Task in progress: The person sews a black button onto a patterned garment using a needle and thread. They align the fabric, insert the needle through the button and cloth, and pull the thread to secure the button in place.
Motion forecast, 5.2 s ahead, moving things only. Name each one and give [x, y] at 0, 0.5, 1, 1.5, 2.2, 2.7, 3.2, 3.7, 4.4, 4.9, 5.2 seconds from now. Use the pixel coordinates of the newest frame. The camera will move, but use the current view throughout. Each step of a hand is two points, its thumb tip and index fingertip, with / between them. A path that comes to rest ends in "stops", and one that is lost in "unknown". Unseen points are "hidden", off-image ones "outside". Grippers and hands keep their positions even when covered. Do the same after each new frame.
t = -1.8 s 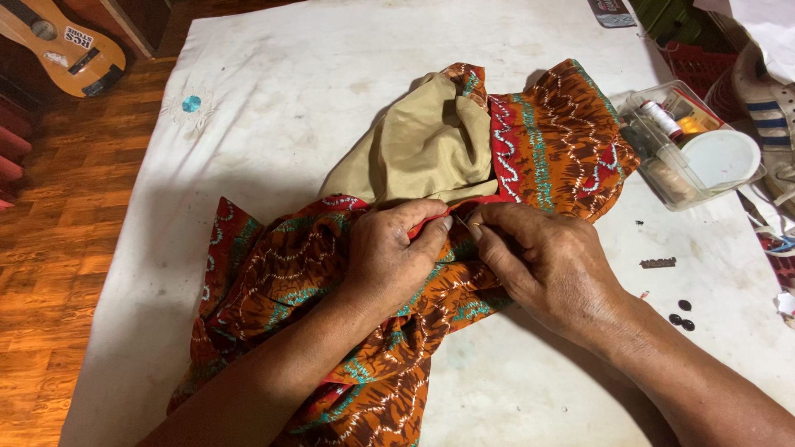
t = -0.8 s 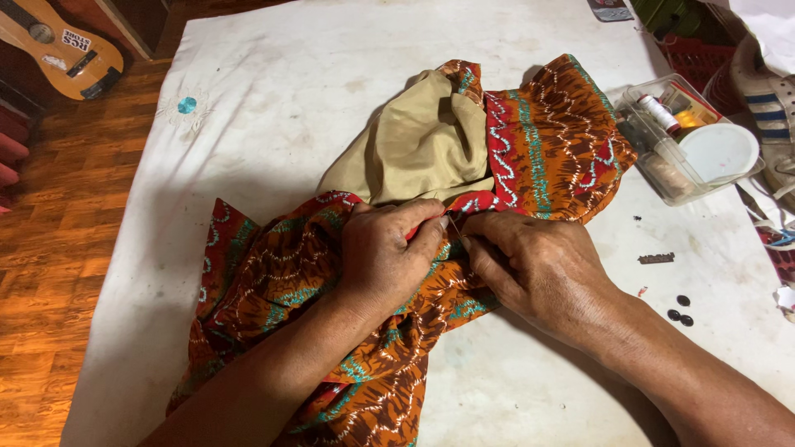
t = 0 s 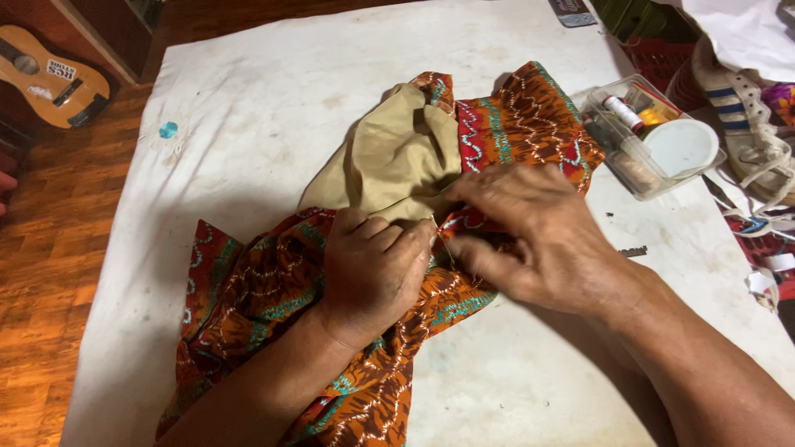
sewing needle with yellow thread: [435, 223] [423, 217] [423, 217] [426, 219] [446, 234] [447, 234] [459, 230] [478, 195] [477, 196] [463, 206] [454, 212]
left hand: [429, 238]/[432, 225] [414, 226]/[417, 214] [417, 229]/[419, 213] [426, 236]/[426, 219] [440, 257]/[452, 246] [436, 262]/[450, 249] [441, 278]/[457, 264] [442, 276]/[455, 265] [435, 277]/[441, 245] [445, 266]/[443, 240] [432, 259]/[446, 245]
right hand: [456, 241]/[450, 189] [454, 254]/[456, 243] [447, 257]/[449, 249] [447, 256]/[448, 247] [456, 232]/[443, 238] [457, 238]/[452, 252] [461, 218]/[457, 231] [485, 179]/[472, 204] [489, 182]/[473, 194] [476, 201]/[460, 205] [468, 209]/[451, 214]

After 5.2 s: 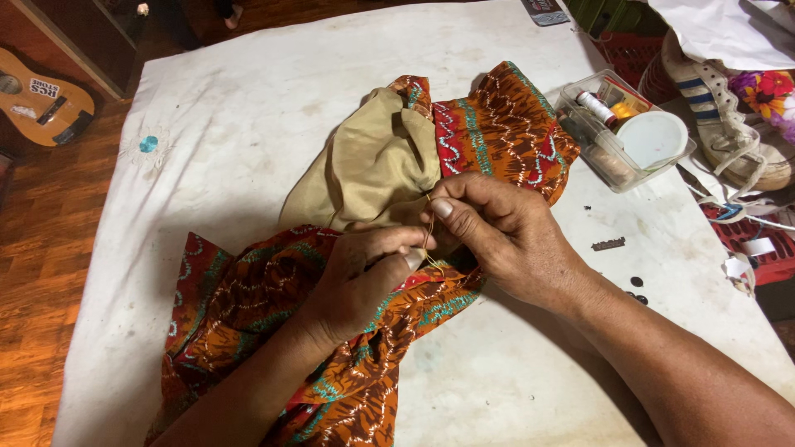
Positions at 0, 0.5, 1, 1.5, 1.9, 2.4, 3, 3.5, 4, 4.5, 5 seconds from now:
sewing needle with yellow thread: [431, 211] [418, 224] [418, 238] [418, 241] [419, 240] [416, 237] [416, 234] [413, 222] [391, 216] [391, 208] [396, 216]
small black button: hidden hidden hidden hidden hidden [438, 260] [438, 260] [428, 242] hidden hidden hidden
left hand: [413, 258]/[426, 244] [423, 251]/[424, 254] [412, 238]/[420, 238] [417, 234]/[422, 235] [417, 230]/[420, 240] [411, 225]/[419, 236] [414, 226]/[416, 238] [408, 222]/[409, 238] [379, 203]/[383, 223] [405, 223]/[404, 227] [393, 208]/[394, 221]
right hand: [444, 207]/[429, 213] [435, 216]/[424, 215] [429, 253]/[436, 261] [424, 261]/[429, 269] [428, 259]/[431, 267] [431, 241]/[426, 256] [434, 239]/[424, 251] [437, 215]/[429, 238] [442, 208]/[434, 231] [420, 247]/[411, 242] [422, 266]/[411, 266]

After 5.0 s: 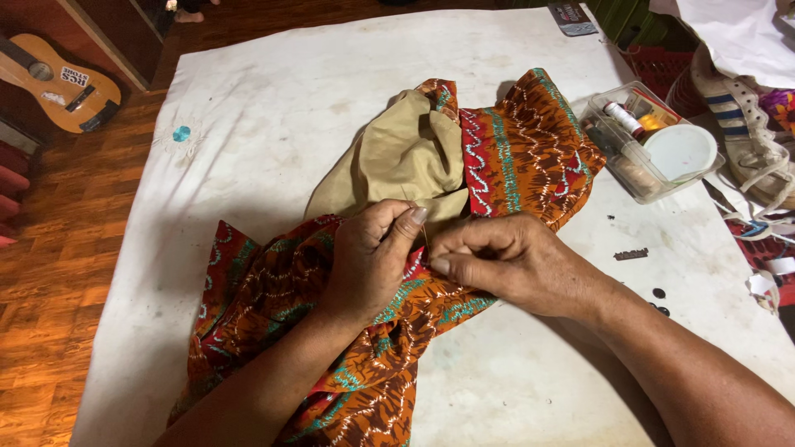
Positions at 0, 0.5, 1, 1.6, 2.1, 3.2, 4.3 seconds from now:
sewing needle with yellow thread: [421, 216] [415, 216] [412, 206] [411, 206] [406, 204] [415, 209] [434, 224]
left hand: [420, 208]/[419, 222] [419, 210]/[419, 227] [422, 215]/[422, 219] [421, 210]/[420, 223] [416, 204]/[406, 234] [420, 211]/[421, 223] [432, 225]/[426, 221]
right hand: [445, 266]/[434, 266] [460, 231]/[452, 236] [440, 237]/[426, 240] [458, 219]/[445, 201] [471, 216]/[455, 196] [464, 220]/[447, 239] [427, 362]/[427, 344]

